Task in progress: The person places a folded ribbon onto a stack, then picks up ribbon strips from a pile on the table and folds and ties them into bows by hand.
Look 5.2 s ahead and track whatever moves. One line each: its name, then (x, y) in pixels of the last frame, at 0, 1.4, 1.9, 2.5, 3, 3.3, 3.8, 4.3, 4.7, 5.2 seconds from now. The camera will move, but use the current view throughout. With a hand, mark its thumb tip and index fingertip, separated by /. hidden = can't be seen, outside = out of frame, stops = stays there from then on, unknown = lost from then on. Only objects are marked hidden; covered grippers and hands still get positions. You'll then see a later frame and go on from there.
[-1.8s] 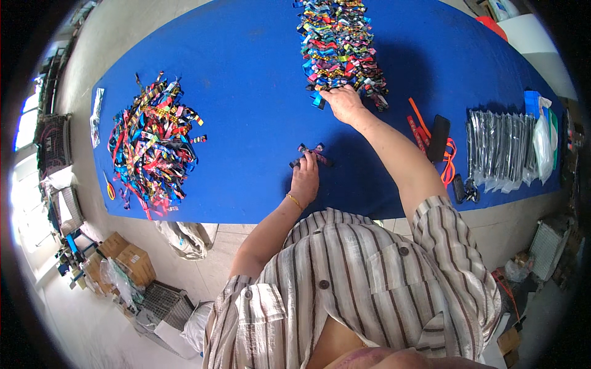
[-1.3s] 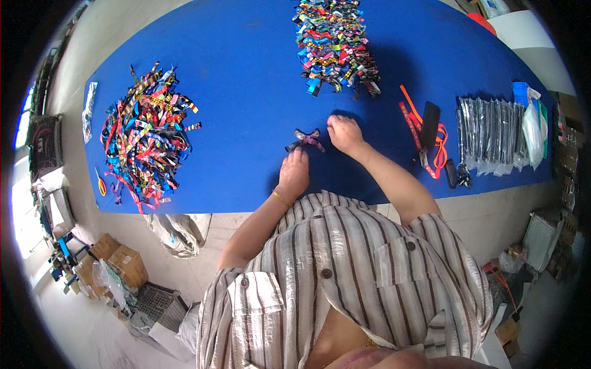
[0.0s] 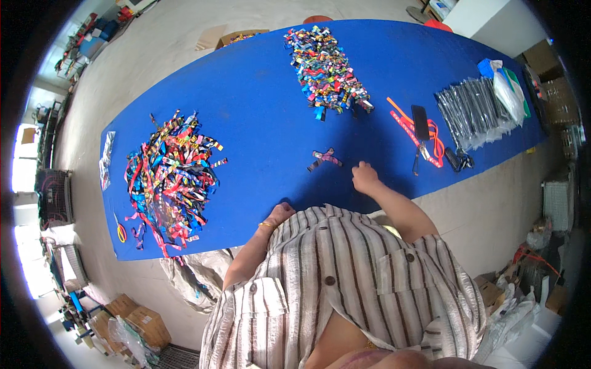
purple patterned ribbon bow: (325, 158) (266, 60) (274, 41) stops
left hand: (293, 208)/(288, 206) (252, 137)/(236, 129) stops
right hand: (357, 178)/(357, 172) (274, 62)/(276, 60) (280, 40)/(280, 39) (273, 52)/(275, 46) (287, 43)/(286, 43) (290, 42)/(289, 42) (282, 41)/(281, 41) (304, 172)/(302, 165) (309, 185)/(308, 177) (311, 181)/(309, 174)

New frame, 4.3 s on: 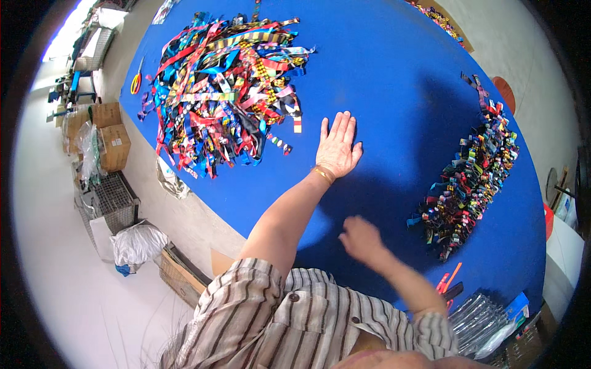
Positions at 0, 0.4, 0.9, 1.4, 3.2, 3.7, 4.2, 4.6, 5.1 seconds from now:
red patterned ribbon strip: hidden hidden hidden (245, 138) (328, 322) (341, 309) (334, 323) (337, 324) (344, 319)
left hand: (359, 144)/(351, 118) (356, 139)/(349, 114) (252, 142)/(252, 129) (259, 162)/(262, 155) (316, 318)/(323, 317) (309, 287)/(319, 280) (324, 303)/(329, 303) (334, 319)/(340, 314) (344, 317)/(348, 316)
right hand: (343, 237)/(349, 227) (334, 241)/(341, 237) (340, 236)/(346, 233) (355, 265)/(363, 258) (327, 317)/(323, 309) (348, 326)/(341, 315) (333, 340)/(320, 326) (339, 338)/(335, 315) (347, 330)/(348, 311)

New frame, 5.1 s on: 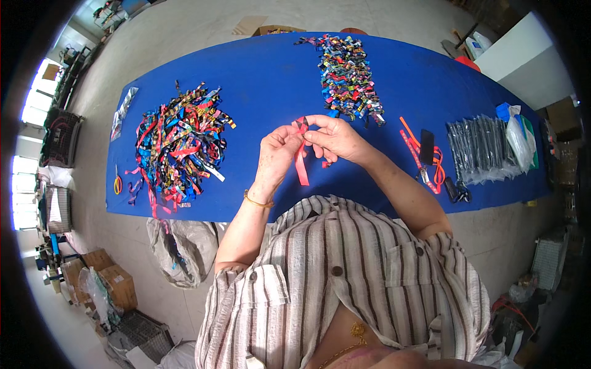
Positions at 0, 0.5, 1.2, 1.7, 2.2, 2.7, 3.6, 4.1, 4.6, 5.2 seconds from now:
red patterned ribbon strip: (303, 136) (303, 140) (290, 137) (287, 135) (311, 140) (319, 145) (306, 140) (303, 135) (310, 129) (311, 135)
left hand: (301, 134)/(306, 135) (304, 133)/(309, 138) (273, 122)/(279, 130) (268, 121)/(276, 127) (303, 130)/(308, 137) (315, 135)/(317, 144) (291, 124)/(299, 127) (286, 120)/(296, 124) (292, 112)/(301, 114) (301, 119)/(303, 120)
right hand: (309, 135)/(298, 127) (308, 136)/(299, 127) (303, 156)/(298, 140) (311, 133)/(300, 130) (321, 130)/(313, 131) (322, 138)/(310, 143) (326, 120)/(322, 120) (322, 122)/(319, 124) (321, 121)/(318, 126) (323, 124)/(322, 131)

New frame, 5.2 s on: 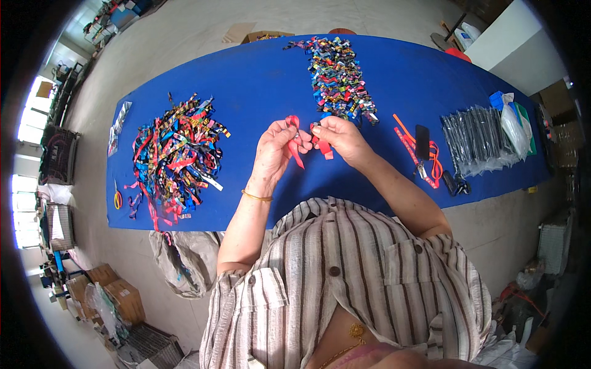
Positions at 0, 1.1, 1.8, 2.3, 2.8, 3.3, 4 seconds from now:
red patterned ribbon strip: (305, 139) (296, 143) (301, 148) (316, 155) (315, 161) (305, 161) (291, 173)
left hand: (293, 125)/(296, 125) (285, 130)/(290, 128) (294, 140)/(296, 139) (305, 154)/(308, 147) (313, 156)/(308, 157) (300, 153)/(297, 155) (289, 161)/(282, 163)
right hand: (316, 128)/(315, 135) (308, 132)/(305, 138) (308, 144)/(310, 131) (311, 149)/(312, 136) (313, 143)/(311, 149) (302, 147)/(308, 147) (302, 174)/(304, 168)

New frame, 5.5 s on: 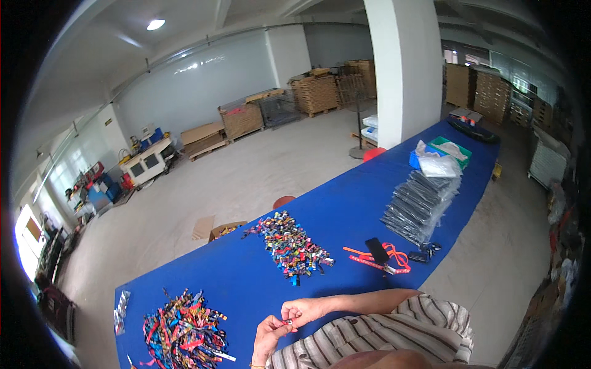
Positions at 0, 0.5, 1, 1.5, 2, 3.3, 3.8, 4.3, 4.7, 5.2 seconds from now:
red patterned ribbon strip: (288, 323) (286, 320) (277, 316) (285, 311) (329, 302) (329, 308) (291, 317) (281, 312) (271, 304) (274, 295)
left hand: (289, 326)/(282, 327) (284, 323)/(276, 324) (274, 317)/(267, 318) (286, 315)/(280, 314) (319, 306)/(317, 306) (321, 317)/(321, 316) (289, 323)/(286, 324) (277, 317)/(277, 316) (269, 312)/(266, 312) (272, 302)/(272, 297)
right hand: (291, 326)/(285, 320) (286, 322)/(283, 317) (275, 316)/(274, 311) (289, 315)/(294, 313) (323, 295)/(328, 305) (318, 303)/(321, 308) (287, 310)/(291, 315) (279, 305)/(283, 310) (268, 291)/(270, 295) (275, 287)/(277, 289)

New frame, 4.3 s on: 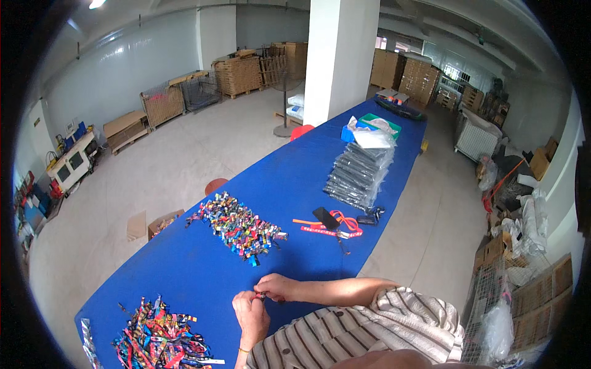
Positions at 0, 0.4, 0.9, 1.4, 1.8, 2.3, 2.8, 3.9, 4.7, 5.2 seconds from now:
red patterned ribbon strip: (260, 295) (249, 289) (252, 278) (253, 277) (248, 281) (250, 284) (269, 289) stops
left hand: (260, 301)/(260, 300) (250, 298)/(248, 299) (252, 286)/(251, 280) (250, 281)/(248, 279) (242, 285)/(242, 287) (241, 284)/(242, 285) (266, 288)/(262, 288) (254, 287)/(253, 294) (255, 288)/(252, 296) (262, 290)/(257, 293)
right hand: (254, 288)/(259, 294) (241, 275)/(244, 280) (249, 269)/(251, 270) (250, 263)/(249, 264) (247, 268)/(248, 269) (248, 267)/(250, 271) (256, 282)/(253, 281) (265, 277)/(264, 276) (267, 272)/(263, 269) (267, 285)/(265, 284)

